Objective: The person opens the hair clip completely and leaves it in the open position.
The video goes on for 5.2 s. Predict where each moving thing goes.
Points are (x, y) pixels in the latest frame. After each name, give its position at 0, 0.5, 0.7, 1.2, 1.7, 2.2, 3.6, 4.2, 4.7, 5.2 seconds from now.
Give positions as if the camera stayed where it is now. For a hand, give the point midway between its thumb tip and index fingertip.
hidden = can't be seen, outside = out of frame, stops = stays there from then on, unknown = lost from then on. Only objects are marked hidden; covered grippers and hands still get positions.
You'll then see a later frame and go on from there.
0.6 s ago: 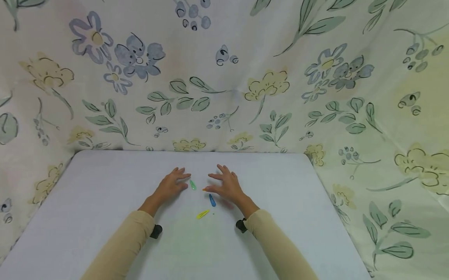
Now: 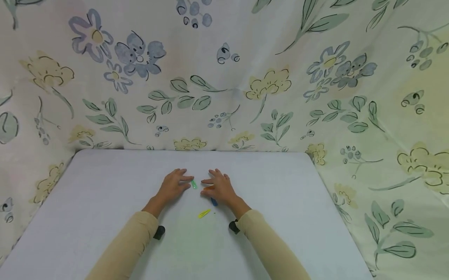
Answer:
green hair clip: (194, 185) (193, 187) (195, 188) (196, 188) (195, 186) (199, 183) (205, 173) stops
left hand: (190, 183) (190, 185) (190, 185) (191, 186) (190, 186) (194, 184) (198, 169) (200, 172) stops
right hand: (200, 188) (196, 191) (196, 191) (197, 190) (198, 189) (202, 184) (209, 174) stops

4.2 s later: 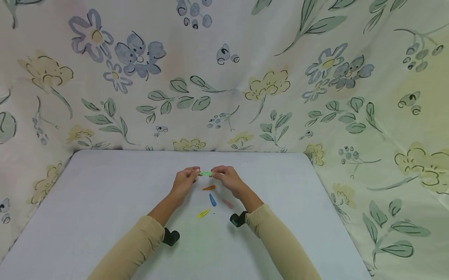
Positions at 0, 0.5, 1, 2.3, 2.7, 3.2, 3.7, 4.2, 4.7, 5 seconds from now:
left hand: (199, 172) (199, 173) (200, 172) (201, 181) (201, 182) (201, 184) (202, 188) (203, 189) (202, 188) (202, 183)
right hand: (210, 175) (211, 176) (211, 175) (212, 180) (212, 181) (214, 183) (212, 186) (212, 187) (212, 187) (212, 183)

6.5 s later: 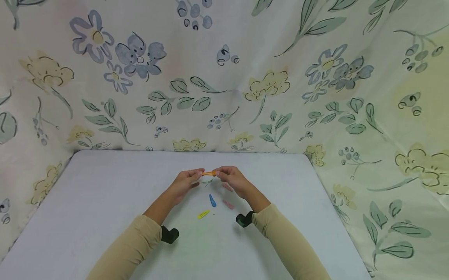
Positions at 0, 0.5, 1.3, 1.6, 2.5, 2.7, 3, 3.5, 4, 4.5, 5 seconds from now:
orange hair clip: (209, 173) (209, 174) (210, 175) (209, 176) (207, 183) (207, 185) (208, 187) stops
left hand: (203, 174) (203, 175) (204, 177) (203, 177) (200, 184) (201, 185) (202, 186) (202, 187) (206, 188) (214, 185) (219, 187)
right hand: (213, 174) (213, 174) (214, 176) (214, 177) (212, 184) (212, 185) (212, 185) (213, 187) (220, 185) (229, 186) (229, 190)

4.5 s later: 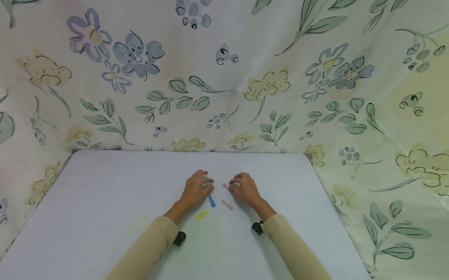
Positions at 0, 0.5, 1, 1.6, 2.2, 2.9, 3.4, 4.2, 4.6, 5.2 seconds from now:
pink hair clip: (226, 186) (226, 186) (225, 188) (225, 188) (224, 185) (221, 175) (221, 175) (221, 174) (220, 174) (221, 181)
left hand: (213, 185) (218, 187) (221, 189) (221, 190) (219, 187) (217, 176) (216, 176) (216, 175) (216, 175) (216, 183)
right hand: (229, 186) (228, 190) (228, 190) (228, 191) (229, 186) (226, 178) (225, 178) (225, 175) (226, 175) (226, 179)

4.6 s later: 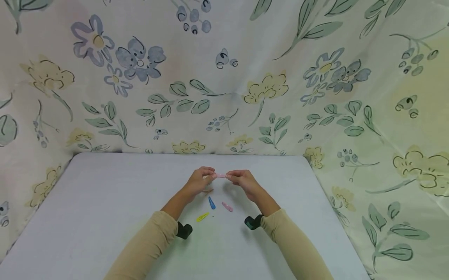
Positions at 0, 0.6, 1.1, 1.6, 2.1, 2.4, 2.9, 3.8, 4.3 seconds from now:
pink hair clip: (220, 176) (221, 183) (223, 189) (222, 191) stops
left hand: (216, 177) (216, 185) (218, 190) (217, 193) (215, 191) (212, 195) (209, 200) stops
right hand: (226, 177) (226, 181) (227, 188) (227, 191) (227, 191) (223, 192) (219, 197) (217, 202) (217, 201)

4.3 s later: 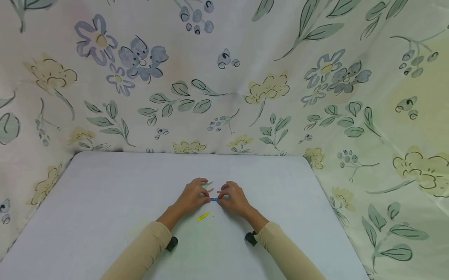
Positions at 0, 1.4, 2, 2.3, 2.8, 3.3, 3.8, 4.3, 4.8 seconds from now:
blue hair clip: (214, 199) (216, 183) (218, 181) (217, 182) (218, 182) (217, 182) (217, 182) (216, 182) (216, 185)
left hand: (208, 201) (210, 184) stops
right hand: (217, 200) (220, 184) (221, 183) (221, 182) (221, 182) (220, 183) (220, 183) (220, 183) (221, 187)

